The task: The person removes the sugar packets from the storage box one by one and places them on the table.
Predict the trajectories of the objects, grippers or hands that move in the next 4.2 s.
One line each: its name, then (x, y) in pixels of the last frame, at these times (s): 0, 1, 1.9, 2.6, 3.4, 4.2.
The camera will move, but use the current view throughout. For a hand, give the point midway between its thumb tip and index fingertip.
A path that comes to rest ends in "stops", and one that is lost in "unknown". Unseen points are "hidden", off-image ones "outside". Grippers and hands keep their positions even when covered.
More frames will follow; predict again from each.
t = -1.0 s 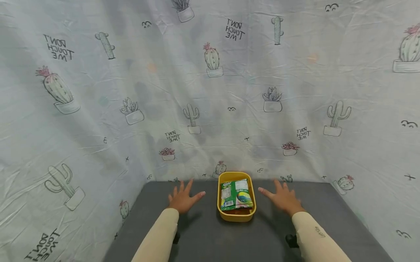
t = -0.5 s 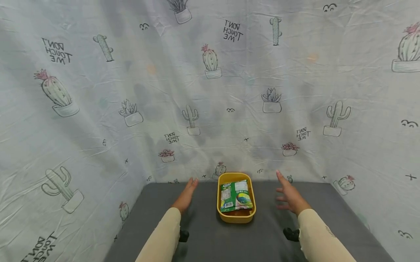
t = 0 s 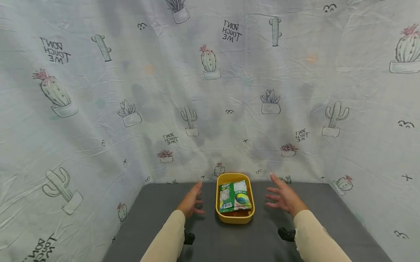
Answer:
green sugar packet: (235, 196) (235, 196) (233, 196) (232, 194) (236, 191) (247, 183)
left hand: (198, 184) (216, 194) (216, 201) stops
right hand: (272, 176) (250, 180) (242, 186) (237, 189) (243, 186) (255, 181)

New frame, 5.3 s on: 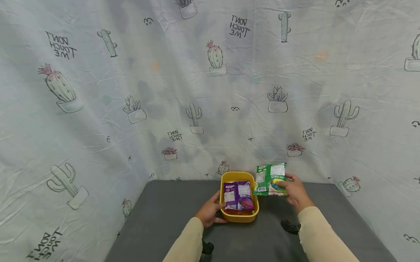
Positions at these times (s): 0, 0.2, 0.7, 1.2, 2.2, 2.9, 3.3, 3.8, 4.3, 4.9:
green sugar packet: (270, 179) (274, 181) (282, 186) (288, 192) (288, 201) stops
right hand: (280, 179) (284, 181) (293, 185) (299, 190) (300, 200) (301, 204) (305, 201) (298, 194) (283, 190) (271, 187)

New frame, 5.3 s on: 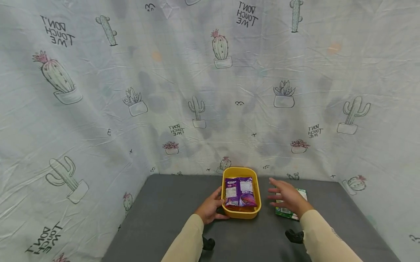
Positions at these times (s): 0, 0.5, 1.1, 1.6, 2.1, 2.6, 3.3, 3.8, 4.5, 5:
right hand: (269, 182) (263, 179) (256, 179) (252, 178) (248, 177) (250, 178) (246, 178) (243, 179) (245, 184) (242, 188)

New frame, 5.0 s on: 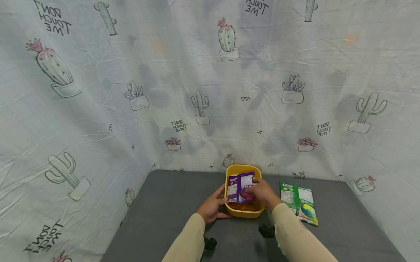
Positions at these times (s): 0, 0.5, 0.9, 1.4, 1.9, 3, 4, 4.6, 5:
purple sugar packet: (241, 188) (241, 188) (241, 188) (242, 186) (247, 184) (261, 176) (283, 176) (297, 180) (300, 184)
right hand: (247, 186) (247, 188) (247, 188) (248, 186) (255, 183) (270, 175) (295, 177) (310, 181) (312, 186)

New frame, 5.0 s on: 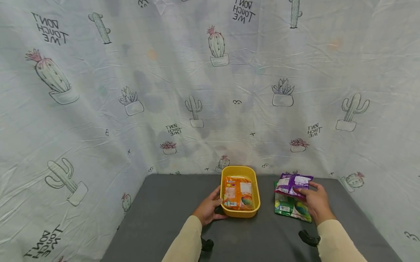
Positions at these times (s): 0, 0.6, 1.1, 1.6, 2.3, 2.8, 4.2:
right hand: (306, 187) (303, 192) (303, 195) (304, 197) (306, 189) (301, 182) (277, 175)

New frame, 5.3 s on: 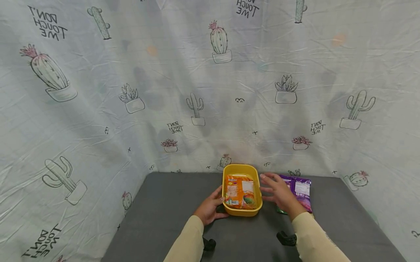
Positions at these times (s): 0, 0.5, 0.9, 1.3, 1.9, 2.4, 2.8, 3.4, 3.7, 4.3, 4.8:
right hand: (262, 176) (256, 177) (250, 178) (246, 179) (243, 180) (244, 181) (245, 183) (244, 185) (244, 187) stops

